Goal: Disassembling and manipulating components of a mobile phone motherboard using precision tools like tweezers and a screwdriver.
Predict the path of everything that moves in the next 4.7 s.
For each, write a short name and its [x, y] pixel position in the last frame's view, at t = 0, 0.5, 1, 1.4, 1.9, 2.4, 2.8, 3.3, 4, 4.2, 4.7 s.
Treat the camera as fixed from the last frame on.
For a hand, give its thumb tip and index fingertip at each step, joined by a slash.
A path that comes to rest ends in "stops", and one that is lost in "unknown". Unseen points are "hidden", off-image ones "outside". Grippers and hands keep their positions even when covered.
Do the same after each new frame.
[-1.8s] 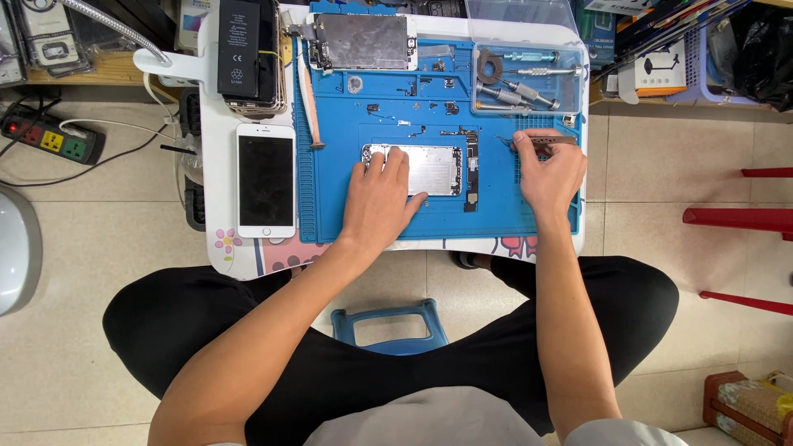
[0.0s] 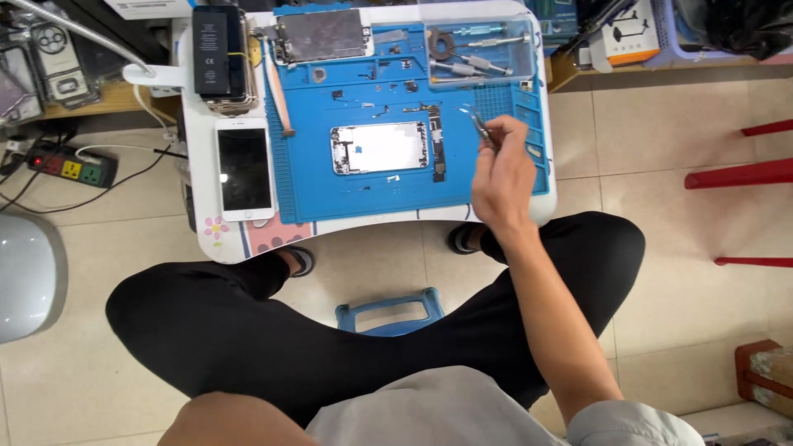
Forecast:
curved metal tweezers: [484, 133] [423, 179] [418, 186] [417, 189] [413, 188] [403, 186] stops
right hand: [489, 154]/[493, 130] [420, 181]/[410, 178] [419, 189]/[407, 183] [417, 191]/[406, 183] [412, 192]/[397, 186] [410, 189]/[398, 184] [405, 187]/[394, 180] [404, 187]/[394, 182] [410, 186]/[397, 180] stops

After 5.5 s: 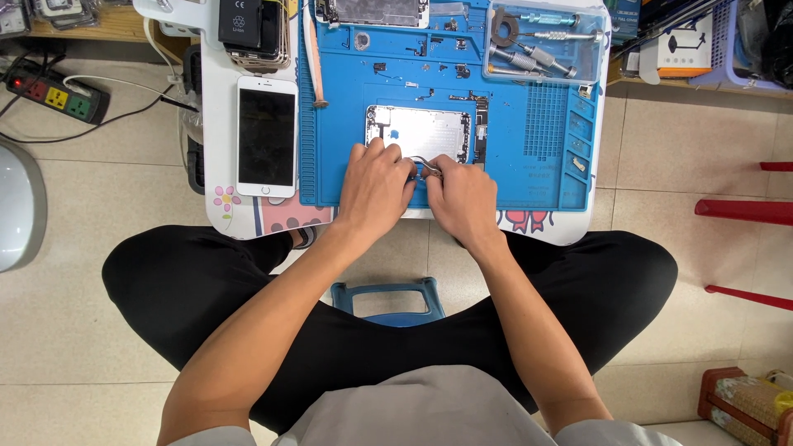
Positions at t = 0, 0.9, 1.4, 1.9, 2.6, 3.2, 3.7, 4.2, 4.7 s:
curved metal tweezers: [430, 167] [430, 169] [535, 138] [559, 162] hidden hidden hidden hidden hidden
left hand: [422, 177]/[412, 171] [421, 177]/[411, 172] [418, 170]/[414, 162] [378, 129]/[383, 99] [381, 151]/[393, 109] [381, 151]/[393, 98] [379, 144]/[391, 118] [366, 141]/[380, 117] [383, 145]/[393, 120]
right hand: [442, 178]/[430, 177] [440, 180]/[431, 179] [517, 136]/[520, 127] [550, 162]/[553, 149] [537, 114]/[535, 109] [454, 111]/[454, 110] [461, 116]/[456, 118] [471, 123]/[464, 120] [471, 122]/[464, 121]

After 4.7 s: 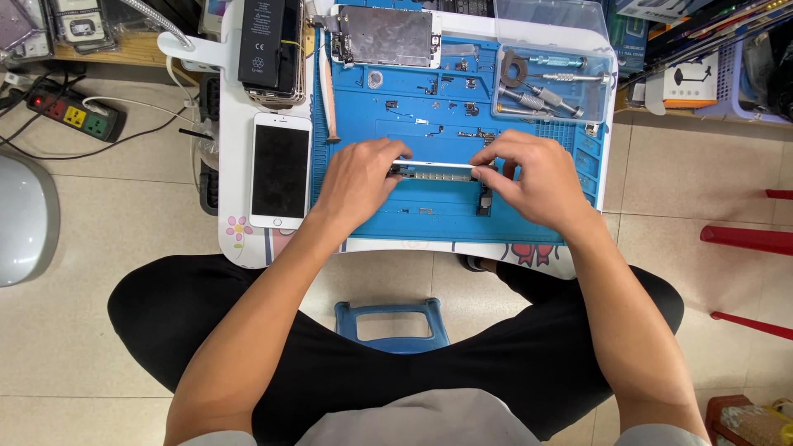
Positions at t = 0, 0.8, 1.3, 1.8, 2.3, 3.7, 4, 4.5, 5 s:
silver phone rear housing: [432, 171] [442, 169] [442, 168] [443, 167] [424, 163] [417, 162] stops
silver precision screwdriver: [554, 100] [554, 97] [567, 87] [496, 141] [438, 166] [435, 162] [433, 163] stops
right hand: [481, 165]/[475, 164] [559, 100]/[560, 94] [567, 90]/[570, 81] [498, 130]/[496, 130] [424, 164]/[428, 165] [426, 163]/[429, 165] [426, 162]/[429, 163] [418, 156]/[413, 140] [422, 157]/[420, 137]

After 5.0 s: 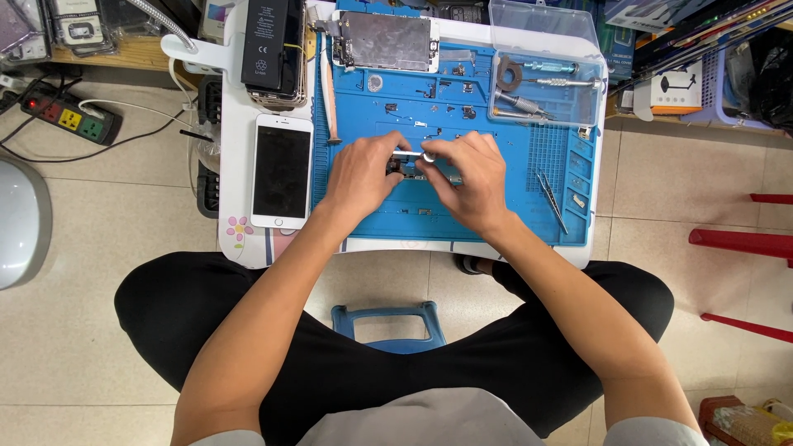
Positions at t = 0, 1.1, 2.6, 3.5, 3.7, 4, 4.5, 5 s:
silver precision screwdriver: [429, 160] [424, 155] [425, 157] [429, 157] [429, 157] [429, 157] [410, 155] [407, 156]
left hand: [396, 177]/[403, 148] [395, 179]/[403, 148] [396, 178]/[402, 148] [396, 180]/[403, 149] [396, 180]/[403, 150] [391, 180]/[405, 149] [380, 176]/[401, 144] [378, 173]/[402, 140]
right hand: [422, 157]/[421, 137] [420, 155]/[417, 141] [419, 156]/[413, 143] [424, 156]/[418, 144] [423, 157]/[418, 145] [423, 156]/[420, 143] [404, 158]/[399, 145] [403, 157]/[397, 144]

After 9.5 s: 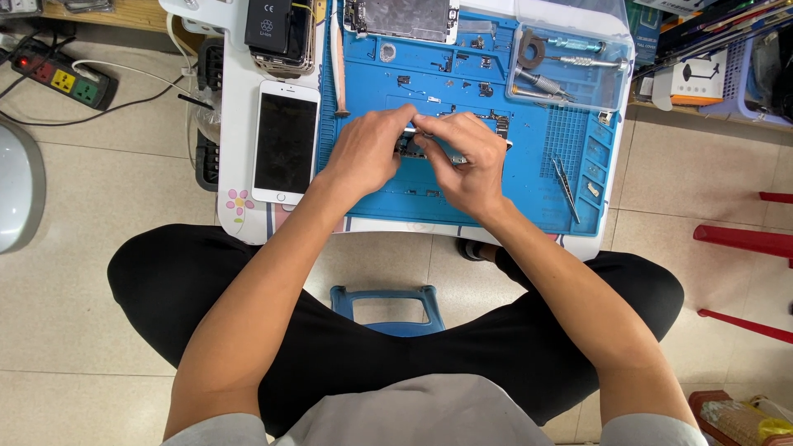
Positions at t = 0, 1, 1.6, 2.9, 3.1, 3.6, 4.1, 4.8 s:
silver phone rear housing: [411, 139] [437, 150] [439, 150] [437, 150] [442, 149] [440, 150] [454, 147] [454, 148]
silver precision screwdriver: [424, 135] [418, 139] [418, 139] [413, 140] [416, 138] [415, 139] [477, 119] [584, 71]
left hand: [388, 152]/[414, 110] [391, 154]/[409, 135] [389, 150]/[411, 134] [389, 151]/[410, 136] [389, 148]/[409, 133] [390, 153]/[409, 134] [397, 159]/[416, 129] [417, 155]/[415, 125]
right hand: [420, 133]/[411, 121] [413, 137]/[408, 120] [417, 136]/[405, 119] [411, 139]/[404, 121] [420, 133]/[406, 115] [414, 136]/[407, 119] [498, 97]/[510, 84] [599, 76]/[596, 66]

